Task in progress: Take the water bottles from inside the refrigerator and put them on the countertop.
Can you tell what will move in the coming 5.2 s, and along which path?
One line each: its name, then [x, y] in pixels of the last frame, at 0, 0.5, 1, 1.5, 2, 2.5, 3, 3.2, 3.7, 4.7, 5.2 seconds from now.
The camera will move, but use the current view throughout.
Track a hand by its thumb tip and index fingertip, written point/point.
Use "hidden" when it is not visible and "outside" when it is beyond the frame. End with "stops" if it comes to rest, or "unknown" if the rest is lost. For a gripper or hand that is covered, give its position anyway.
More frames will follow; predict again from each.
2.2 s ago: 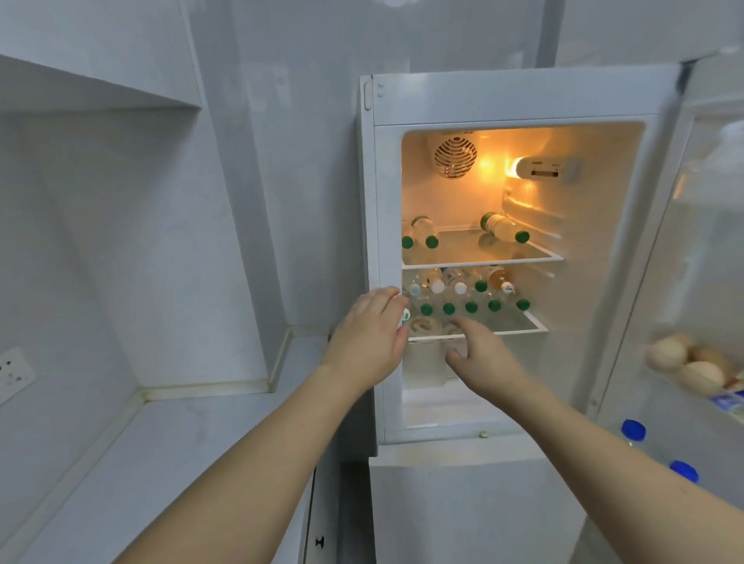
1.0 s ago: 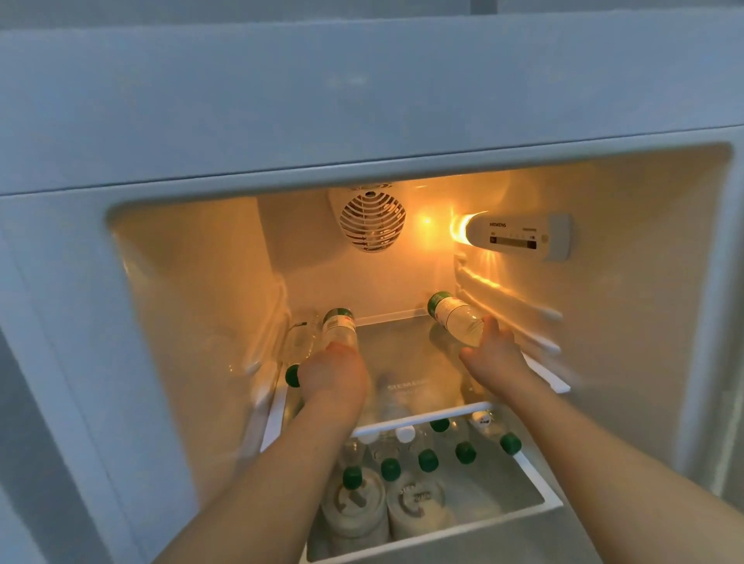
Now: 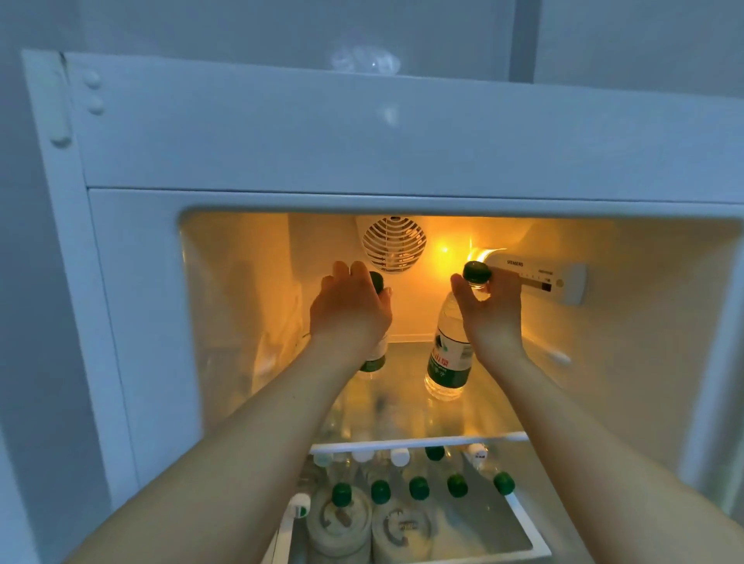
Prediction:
green-capped water bottle with green and white label: [373, 337] [378, 336] [381, 336] [365, 352] [329, 426] outside hidden hidden hidden hidden hidden
green-capped water bottle with green and white label: [455, 337] [457, 341] [456, 340] [466, 348] [450, 409] outside hidden hidden hidden hidden hidden
left hand: [388, 279]/[361, 272] [398, 274]/[382, 270] [401, 284]/[387, 282] [385, 299]/[356, 284] [360, 347]/[338, 341] outside unknown
right hand: [454, 272]/[472, 269] [445, 272]/[449, 278] [447, 271]/[453, 276] [461, 274]/[462, 279] [449, 300]/[446, 308] outside unknown

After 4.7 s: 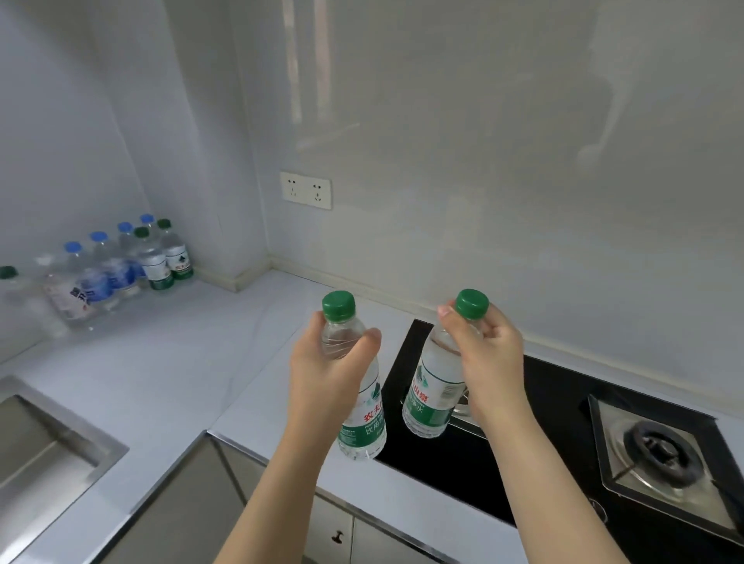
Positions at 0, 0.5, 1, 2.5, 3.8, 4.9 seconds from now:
green-capped water bottle with green and white label: [356, 381] [315, 296] [249, 264] [92, 271] [101, 288] hidden
green-capped water bottle with green and white label: [442, 367] [390, 289] [306, 261] [116, 259] [114, 263] hidden
left hand: [375, 330]/[359, 338] [320, 262]/[310, 264] [254, 239]/[247, 239] [115, 273]/[95, 263] [127, 313]/[97, 313] [328, 286]/[333, 269]
right hand: [443, 305]/[446, 304] [389, 244]/[393, 249] [301, 231]/[304, 233] [104, 252]/[114, 251] [141, 273]/[157, 269] [354, 303]/[371, 292]

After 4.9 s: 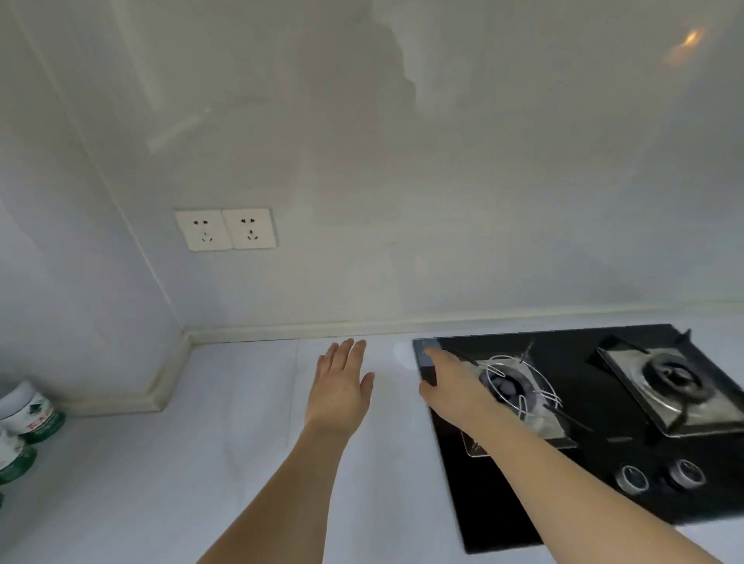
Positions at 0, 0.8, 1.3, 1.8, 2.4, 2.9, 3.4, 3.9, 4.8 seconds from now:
left hand: [368, 365]/[358, 334] outside outside outside unknown
right hand: [423, 380]/[427, 351] outside outside outside unknown

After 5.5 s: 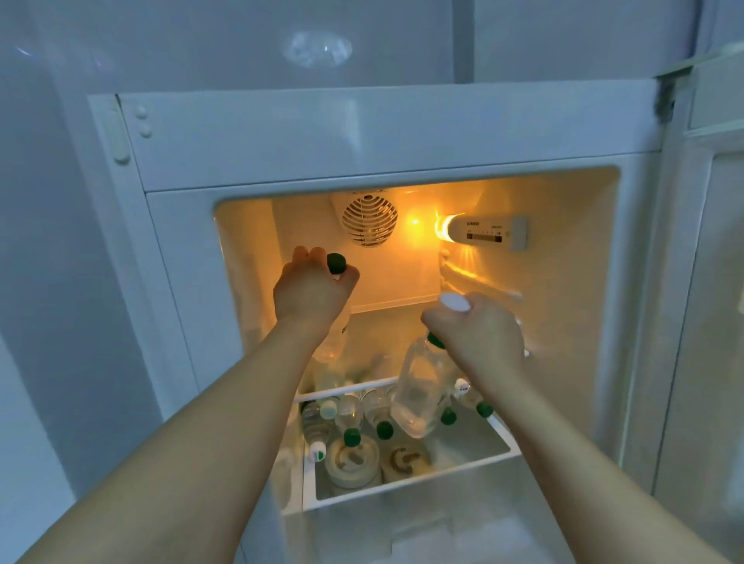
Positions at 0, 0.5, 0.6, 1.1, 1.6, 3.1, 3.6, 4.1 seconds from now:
square white-capped bottle with pale label: [425, 374] [414, 310] [413, 308] [407, 311] [415, 316] hidden hidden hidden
left hand: [349, 262]/[325, 267] [329, 252]/[311, 249] [332, 251]/[316, 249] [334, 247]/[317, 248] [342, 252]/[336, 252] unknown
right hand: [432, 314]/[454, 331] [401, 243]/[410, 252] [399, 244]/[407, 249] [385, 260]/[392, 269] [397, 255]/[402, 266] unknown

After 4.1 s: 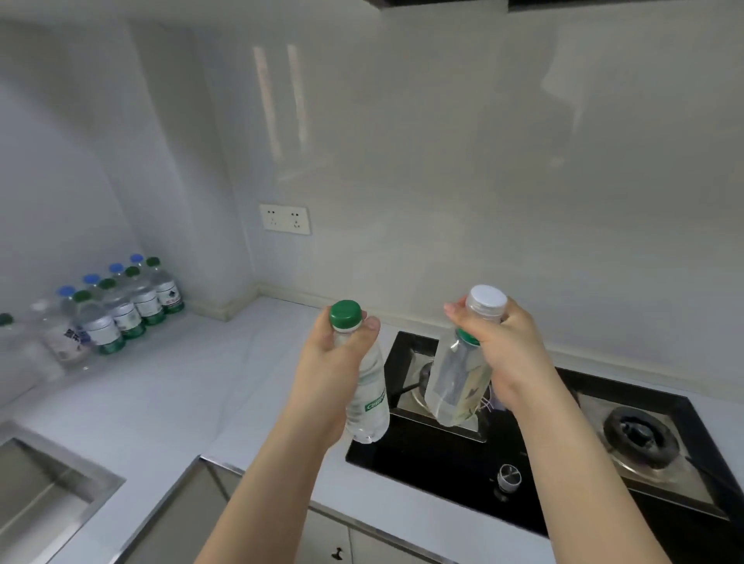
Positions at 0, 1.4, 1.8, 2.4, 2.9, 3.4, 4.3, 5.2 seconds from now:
clear green-capped bottle with small green label: [363, 378] [121, 315] [59, 328] [65, 331] [63, 337] stops
square white-capped bottle with pale label: [464, 362] [177, 299] [129, 317] [106, 337] [78, 346] [37, 371] stops
left hand: [375, 318]/[372, 321] [115, 283]/[115, 285] [58, 301]/[54, 304] [68, 313]/[56, 317] [57, 383]/[55, 370] [51, 379]/[35, 375] [59, 379]/[44, 383] [237, 324]/[237, 312]
right hand: [446, 303]/[458, 301] [150, 276]/[158, 271] [99, 307]/[111, 299] [82, 329]/[95, 322] [45, 340]/[66, 337] outside/[19, 354] [83, 345]/[99, 338] [263, 321]/[275, 311]

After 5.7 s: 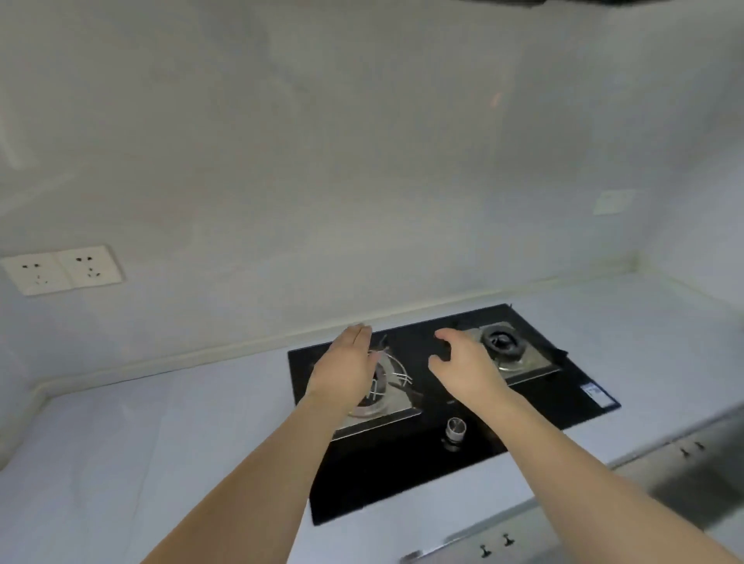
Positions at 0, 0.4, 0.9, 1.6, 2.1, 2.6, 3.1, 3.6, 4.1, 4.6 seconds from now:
left hand: [376, 347]/[366, 319] [592, 305]/[586, 274] outside outside outside outside outside outside outside outside
right hand: [432, 355]/[434, 330] [678, 341]/[681, 313] outside outside outside outside outside outside outside outside

